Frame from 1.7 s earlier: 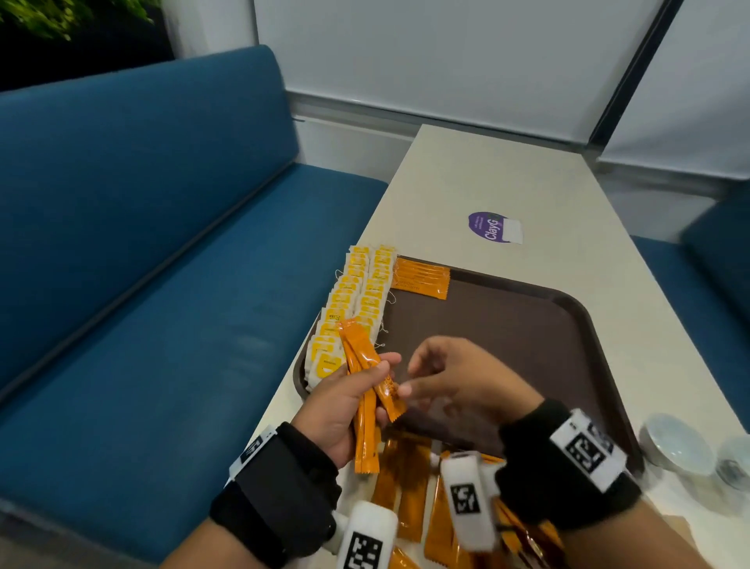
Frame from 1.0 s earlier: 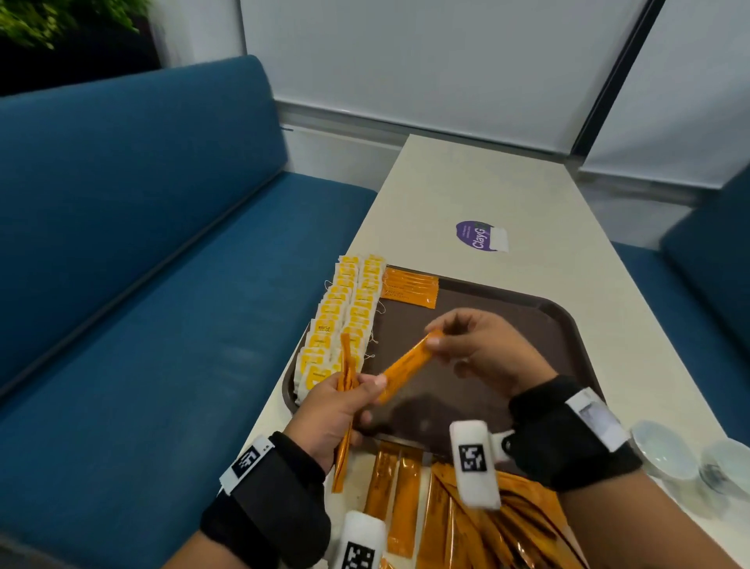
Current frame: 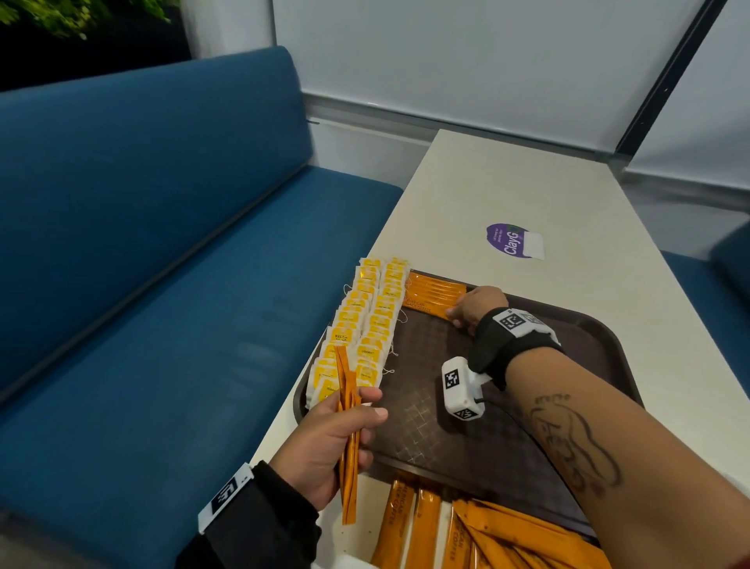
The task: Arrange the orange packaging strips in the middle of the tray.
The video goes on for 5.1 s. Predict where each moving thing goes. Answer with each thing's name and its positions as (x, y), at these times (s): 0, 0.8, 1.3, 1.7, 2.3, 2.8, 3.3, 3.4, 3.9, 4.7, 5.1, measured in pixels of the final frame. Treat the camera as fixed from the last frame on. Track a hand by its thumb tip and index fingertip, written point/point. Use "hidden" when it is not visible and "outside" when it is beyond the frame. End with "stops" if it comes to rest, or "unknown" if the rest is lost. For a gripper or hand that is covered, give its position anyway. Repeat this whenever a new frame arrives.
orange stick packet: hidden (362, 432) (381, 450) (402, 411) (396, 397) (450, 319) (434, 318) (434, 317) (431, 313) (435, 343) (435, 343)
orange stick packet: hidden hidden hidden hidden hidden hidden hidden hidden hidden (383, 488) (386, 511)
orange stick packets: (348, 432) (347, 442) (353, 439) (360, 429) (352, 411) (344, 419) (351, 424) (351, 425) (353, 432) (366, 511) (376, 504)
left hand: (385, 410)/(386, 395) (375, 396)/(391, 393) (378, 392)/(396, 397) (393, 401)/(395, 391) (395, 390)/(382, 391) (382, 393)/(386, 388) (378, 428)/(396, 398) (379, 432)/(398, 400) (380, 434)/(400, 405) (407, 426)/(447, 476) (411, 429)/(431, 490)
right hand: (447, 308)/(452, 311) (451, 325)/(462, 316) (387, 493)/(401, 444) (433, 426)/(428, 426) (386, 422)/(400, 402) (478, 318)/(485, 308) (451, 321)/(454, 314) (449, 318)/(452, 311) (437, 311)/(459, 310) (403, 440)/(397, 399) (413, 461)/(419, 449)

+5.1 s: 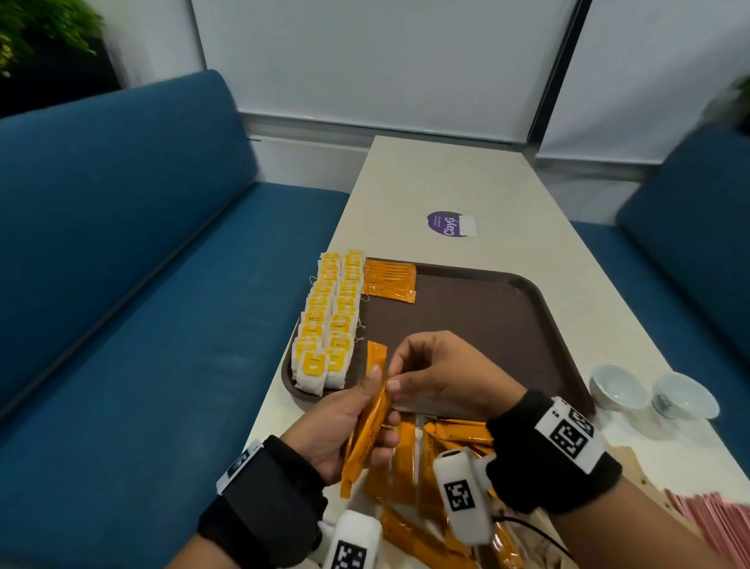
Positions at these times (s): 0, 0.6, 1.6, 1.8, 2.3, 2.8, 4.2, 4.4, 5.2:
orange stick packet: (370, 425) (398, 299) (388, 295) (388, 295) (387, 298) (387, 298) hidden hidden hidden
orange stick packet: hidden (348, 364) (355, 372) (354, 373) (357, 374) (390, 395) (397, 304) (388, 302) (387, 297)
orange stick packets: (362, 422) (348, 406) (347, 410) (347, 411) (344, 417) (348, 448) (333, 403) (336, 404) (344, 401)
left hand: (380, 362)/(402, 404) (364, 353)/(385, 357) (366, 359)/(384, 359) (365, 361)/(382, 361) (370, 365)/(390, 368) (393, 376)/(402, 398) (347, 378)/(344, 347) (345, 381)/(341, 354) (352, 359)/(359, 356)
right hand: (386, 385)/(389, 376) (426, 298)/(424, 290) (403, 289)/(410, 287) (409, 293)/(410, 287) (396, 300)/(403, 289) (418, 370)/(421, 363) (421, 304)/(419, 302) (408, 299)/(409, 295) (398, 301)/(408, 290)

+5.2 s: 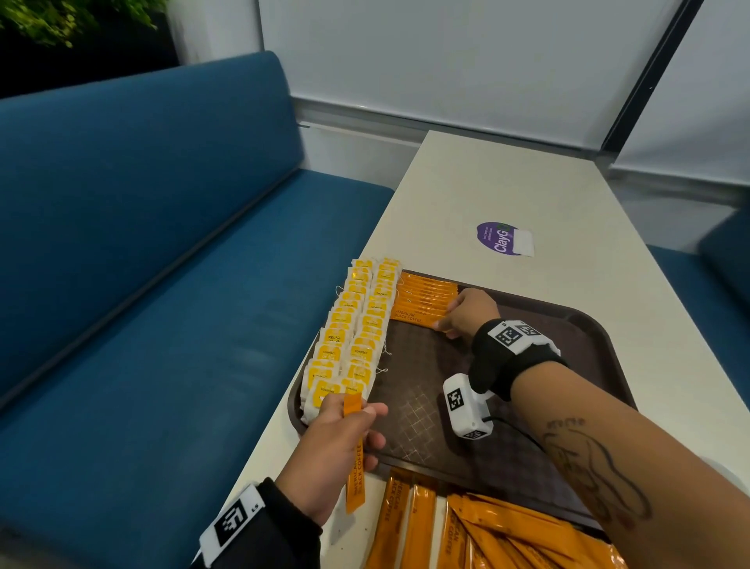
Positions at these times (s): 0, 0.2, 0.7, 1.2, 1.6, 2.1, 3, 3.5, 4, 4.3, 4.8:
orange stick packets: (354, 453) (357, 451) (374, 449) (437, 424) (412, 413) (427, 330) (421, 329) stops
bunch of orange stick packets: hidden hidden hidden hidden hidden hidden hidden (507, 539) (469, 534) (450, 523) (434, 520)
left hand: (370, 401)/(378, 398) (364, 389)/(380, 397) (340, 367)/(376, 398) (427, 436)/(425, 438) (393, 409)/(391, 413) (371, 427)/(379, 416) (399, 479)/(397, 447) outside/(459, 525) outside/(442, 512) outside/(437, 512) outside/(427, 526)
right hand: (432, 326)/(446, 316) (433, 325)/(449, 317) (395, 397)/(408, 385) (429, 433)/(444, 383) (450, 394)/(453, 388) (454, 328)/(451, 327) (449, 323)/(464, 319) outside/(522, 493) outside/(496, 505) outside/(474, 499) (448, 545)/(456, 495)

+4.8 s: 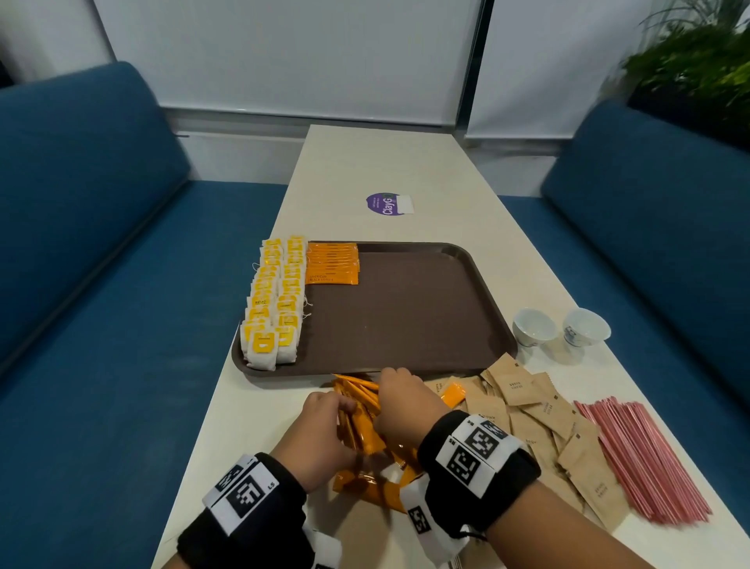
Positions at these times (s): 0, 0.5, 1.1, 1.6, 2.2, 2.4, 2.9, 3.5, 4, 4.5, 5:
bunch of orange stick packets: (366, 399) (379, 367) (402, 319) (383, 323) (355, 325) (341, 340) (327, 346) (301, 354) (294, 358) (295, 360) (297, 363)
orange stick packet: hidden hidden hidden hidden hidden hidden hidden (368, 264) (328, 268) (332, 278) (326, 274)
left hand: (382, 460)/(360, 402) (368, 457)/(348, 399) (421, 382)/(412, 368) (389, 372)/(384, 361) (344, 323)/(364, 325) (345, 326)/(372, 333) (339, 331)/(356, 332) (326, 345)/(335, 340) (316, 349)/(327, 348) (316, 352)/(329, 352) (319, 354)/(331, 357)
right hand: (378, 409)/(379, 381) (396, 386)/(384, 377) (382, 322)/(382, 307) (371, 318)/(369, 315) (352, 325)/(350, 318) (337, 329)/(331, 336) (327, 374)/(340, 357) (377, 289)/(372, 300) (347, 284)/(354, 287) (358, 286)/(357, 284) (345, 279)/(356, 276)

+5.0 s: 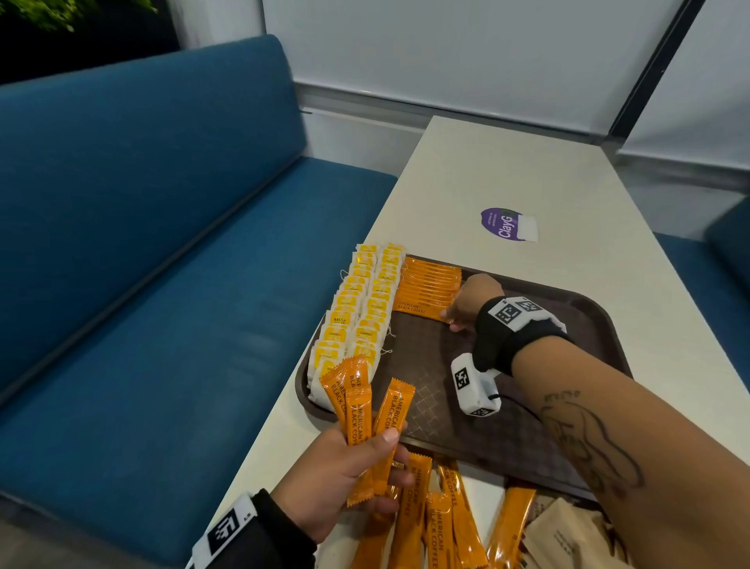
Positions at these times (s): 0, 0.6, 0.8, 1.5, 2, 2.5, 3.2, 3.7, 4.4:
bunch of orange stick packets: (366, 428) (371, 436) (376, 437) (355, 404) (358, 405) (356, 417) (360, 421) (381, 440) (372, 428)
orange stick packet: hidden (399, 446) (407, 450) (389, 387) (433, 319) (424, 318) (425, 328) stops
orange stick packet: hidden hidden hidden hidden hidden hidden (383, 440) (457, 507) (473, 487)
left hand: (396, 431)/(406, 426) (408, 443)/(412, 432) (417, 446)/(416, 423) (398, 399)/(410, 410) (374, 383)/(392, 420) (376, 423)/(392, 424) (392, 428)/(404, 424) (422, 449)/(441, 451) (419, 455)/(423, 443)
right hand: (440, 313)/(454, 313) (455, 322)/(471, 318) (428, 349)/(443, 358) (410, 405)/(415, 405) (463, 317)/(457, 316) (445, 317)/(451, 313) (438, 343)/(447, 335) (464, 445)/(461, 433) (487, 467)/(490, 442)

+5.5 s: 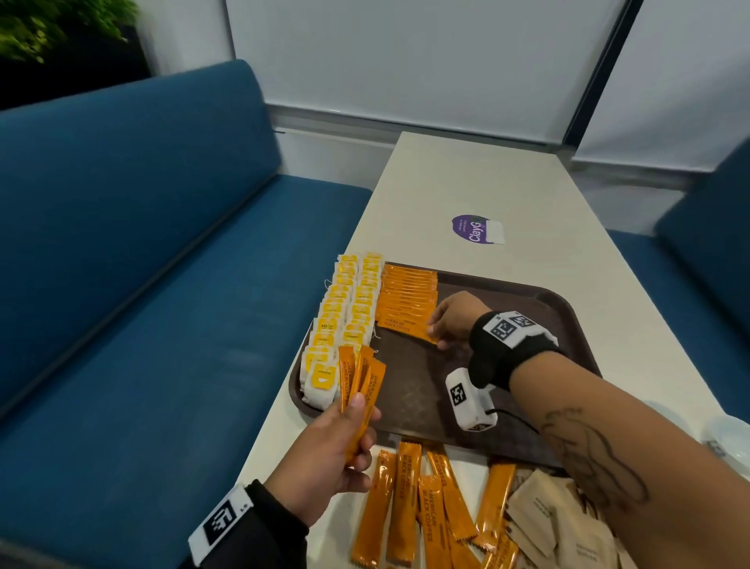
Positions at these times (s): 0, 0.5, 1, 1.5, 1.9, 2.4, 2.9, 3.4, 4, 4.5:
bunch of orange stick packets: (356, 395) (360, 410) (353, 417) (335, 402) (336, 413) (348, 400) (340, 402) (349, 409) (357, 415) (362, 428)
orange stick packet: (367, 406) (370, 421) (366, 430) (366, 426) (382, 408) (415, 333) (404, 331) (405, 333) (405, 333) hidden
orange stick packet: hidden hidden hidden hidden hidden (365, 412) (364, 408) (372, 417) (382, 419) (434, 331)
left hand: (363, 389)/(385, 412) (368, 402)/(387, 417) (361, 409)/(379, 421) (358, 404)/(380, 405) (359, 411)/(383, 416) (355, 394)/(381, 416) (361, 399)/(374, 411) (374, 412)/(384, 420) (380, 420)/(399, 419) (366, 412)/(375, 429)
right hand: (431, 331)/(430, 328) (420, 322)/(430, 318) (423, 322)/(437, 316) (370, 478)/(392, 460) (408, 432)/(408, 429) (440, 330)/(439, 331) (420, 328)/(432, 335) (434, 326)/(441, 318) (376, 464)/(391, 465) (459, 338)/(456, 334)

